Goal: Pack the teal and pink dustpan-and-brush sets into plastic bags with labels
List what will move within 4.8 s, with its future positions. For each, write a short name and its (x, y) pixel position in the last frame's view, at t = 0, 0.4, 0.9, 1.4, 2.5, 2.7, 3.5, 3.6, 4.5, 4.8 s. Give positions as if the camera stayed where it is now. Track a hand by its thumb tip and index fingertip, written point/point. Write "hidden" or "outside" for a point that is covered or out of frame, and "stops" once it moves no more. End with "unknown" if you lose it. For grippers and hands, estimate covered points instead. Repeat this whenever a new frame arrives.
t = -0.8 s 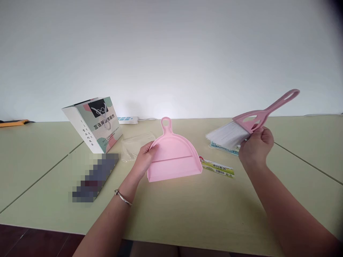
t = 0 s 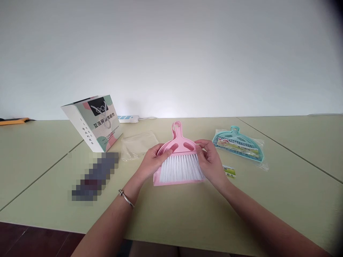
pink dustpan: (178, 160) (179, 160) (178, 159) (178, 161) (170, 176) (168, 174) (171, 174) (172, 170) (164, 151) (162, 150)
pink brush with white bristles: (180, 156) (179, 157) (178, 156) (177, 159) (168, 171) (167, 170) (168, 169) (170, 166) (160, 150) (159, 150)
printed label card: (228, 171) (228, 171) (228, 171) (228, 171) (228, 171) (228, 171) (228, 171) (228, 171) (214, 158) (198, 171)
left hand: (173, 150)/(173, 150) (172, 149)/(173, 149) (169, 147)/(172, 147) (168, 149)/(172, 149) (166, 145)/(165, 156) (165, 144)/(163, 155) (167, 144)/(165, 154) (169, 150)/(168, 155) (156, 140)/(153, 142) (154, 140)/(151, 141)
right hand: (195, 145)/(194, 145) (195, 149)/(191, 145) (192, 145)/(186, 147) (188, 150)/(182, 150) (180, 157)/(173, 160) (178, 158)/(170, 160) (180, 156)/(173, 159) (181, 154)/(175, 159) (213, 152)/(218, 155) (195, 159)/(194, 163)

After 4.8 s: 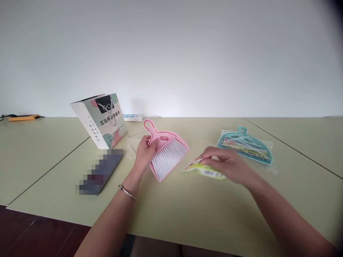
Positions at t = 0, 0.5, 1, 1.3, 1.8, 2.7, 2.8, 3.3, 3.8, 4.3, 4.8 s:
pink dustpan: (167, 148) (180, 166) (178, 163) (182, 161) (203, 137) (199, 149) (197, 162) (190, 169) (188, 161) (183, 152) (182, 150)
pink brush with white bristles: (164, 148) (178, 161) (177, 158) (179, 155) (202, 133) (196, 145) (193, 157) (186, 163) (184, 156) (182, 148) (181, 146)
printed label card: (204, 170) (179, 174) (182, 170) (185, 163) (204, 140) (202, 154) (201, 166) (193, 172) (191, 164) (187, 155) (186, 155)
clear plastic bag: (133, 144) (133, 144) (133, 144) (133, 144) (153, 145) (154, 153) (154, 149) (164, 134) (180, 126) (188, 134) (187, 136)
left hand: (159, 138)/(156, 139) (180, 153)/(175, 153) (179, 163)/(175, 148) (181, 159)/(175, 145) (166, 151)/(159, 160) (156, 153)/(159, 154) (154, 149)/(157, 149) (173, 152)/(177, 154) (172, 147)/(169, 138) (180, 151)/(173, 144) (179, 150)/(175, 142)
right hand: (201, 157)/(200, 162) (180, 166)/(186, 167) (186, 159)/(195, 145) (194, 153)/(191, 149) (211, 139)/(212, 139) (209, 148)/(205, 145) (207, 154)/(200, 152) (199, 157)/(199, 142) (198, 152)/(197, 147) (193, 150)/(194, 150) (193, 151)/(188, 150)

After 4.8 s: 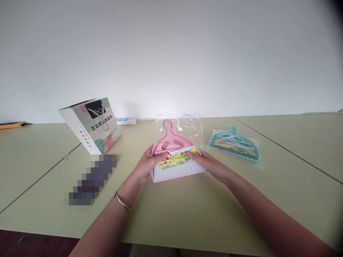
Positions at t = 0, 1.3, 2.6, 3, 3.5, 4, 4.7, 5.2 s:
pink dustpan: (175, 153) (176, 152) (183, 192) (185, 199) (188, 205) (187, 209) (187, 202) (190, 208)
pink brush with white bristles: (173, 148) (176, 148) (182, 185) (185, 191) (186, 197) (186, 201) (186, 194) (188, 200)
printed label card: (177, 158) (179, 153) (186, 191) (187, 197) (189, 200) (187, 203) (188, 199) (190, 203)
clear plastic bag: (178, 139) (177, 148) (185, 200) (189, 214) (196, 232) (194, 231) (194, 224) (201, 250)
left hand: (171, 153)/(168, 145) (165, 163)/(163, 156) (158, 213)/(148, 195) (159, 219)/(152, 200) outside/(164, 244) (155, 243)/(165, 247) (158, 218)/(159, 210) (156, 202)/(158, 195)
right hand: (186, 153)/(181, 152) (184, 158)/(185, 161) (220, 218)/(218, 197) outside/(217, 250) (238, 252)/(228, 256) (236, 254)/outside (221, 218)/(224, 212) (243, 254)/outside

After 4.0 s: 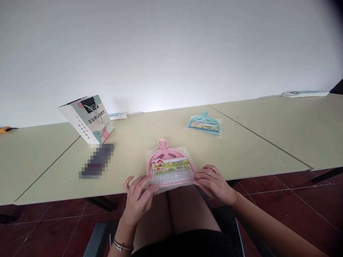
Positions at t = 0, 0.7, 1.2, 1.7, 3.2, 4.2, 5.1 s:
pink dustpan: (169, 166) (169, 161) (169, 162) (170, 161) (158, 141) (155, 125) (134, 127)
pink brush with white bristles: (168, 161) (169, 157) (167, 156) (161, 153) (142, 93) (134, 64) (146, 91)
printed label card: (170, 165) (170, 162) (171, 162) (171, 161) (171, 139) hidden (163, 117)
clear plastic bag: (169, 168) (169, 164) (170, 169) (171, 169) (148, 136) (125, 110) (125, 110)
left hand: (149, 187)/(156, 188) (150, 174)/(150, 170) (147, 162)/(149, 160) (155, 153)/(150, 158) (145, 123)/(145, 129) (144, 120)/(146, 114) (134, 134)/(129, 129)
right hand: (197, 182)/(196, 185) (190, 166)/(192, 163) (196, 175)/(197, 186) (195, 170)/(197, 166) (165, 130)/(164, 130) (165, 118)/(165, 117) (164, 125)/(161, 128)

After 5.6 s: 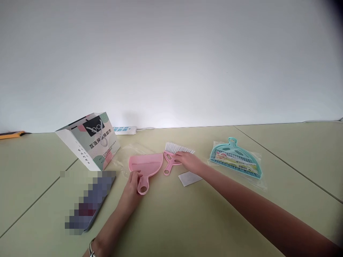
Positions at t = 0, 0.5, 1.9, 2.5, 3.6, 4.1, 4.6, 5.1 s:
teal dustpan: (235, 158) (233, 157) (177, 175) (190, 182) (145, 154) (146, 160) (144, 158) (164, 197)
teal brush with blue bristles: (235, 155) (233, 153) (174, 170) (188, 179) (202, 142) (177, 154) (181, 153) (181, 153)
printed label card: (236, 162) (233, 160) (186, 181) (204, 190) (222, 170) stops
clear plastic bag: (237, 161) (234, 160) (168, 166) (144, 150) stops
left hand: (143, 184)/(143, 177) (133, 179)/(137, 165) (144, 153)/(146, 162) (167, 176)/(166, 156) (143, 164)/(133, 161) (156, 177)/(150, 173) (138, 170)/(136, 173) (138, 158)/(133, 157)
right hand: (182, 159)/(173, 159) (245, 153)/(255, 159) (195, 176)/(204, 179) (208, 179)/(213, 180) (202, 153)/(198, 151) (185, 161)/(173, 160) (199, 170)/(192, 165) (207, 161)/(202, 159)

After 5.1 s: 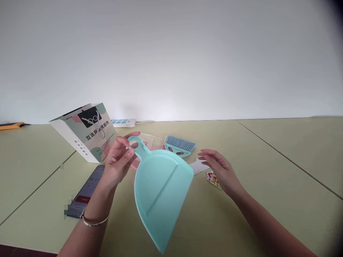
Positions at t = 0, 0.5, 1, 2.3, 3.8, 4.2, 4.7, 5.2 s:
teal dustpan: (160, 189) (178, 186) (182, 172) (175, 172) (177, 176) (178, 176) (180, 179) (179, 181)
teal brush with blue bristles: (178, 146) (178, 146) (178, 146) (215, 146) (175, 170) (176, 170) (178, 174) (177, 175)
left hand: (133, 150)/(128, 150) (165, 154)/(164, 142) (163, 162)/(166, 156) (160, 159)/(163, 154) (165, 162)/(165, 160) (165, 163)/(168, 158) (167, 166)/(170, 160) (168, 168)/(170, 161)
right hand: (205, 155)/(201, 153) (194, 167)/(190, 176) (201, 161)/(199, 170) (233, 138)/(229, 145) (187, 159)/(180, 161) (188, 159)/(183, 163) (173, 152)/(170, 156) (174, 151)/(173, 159)

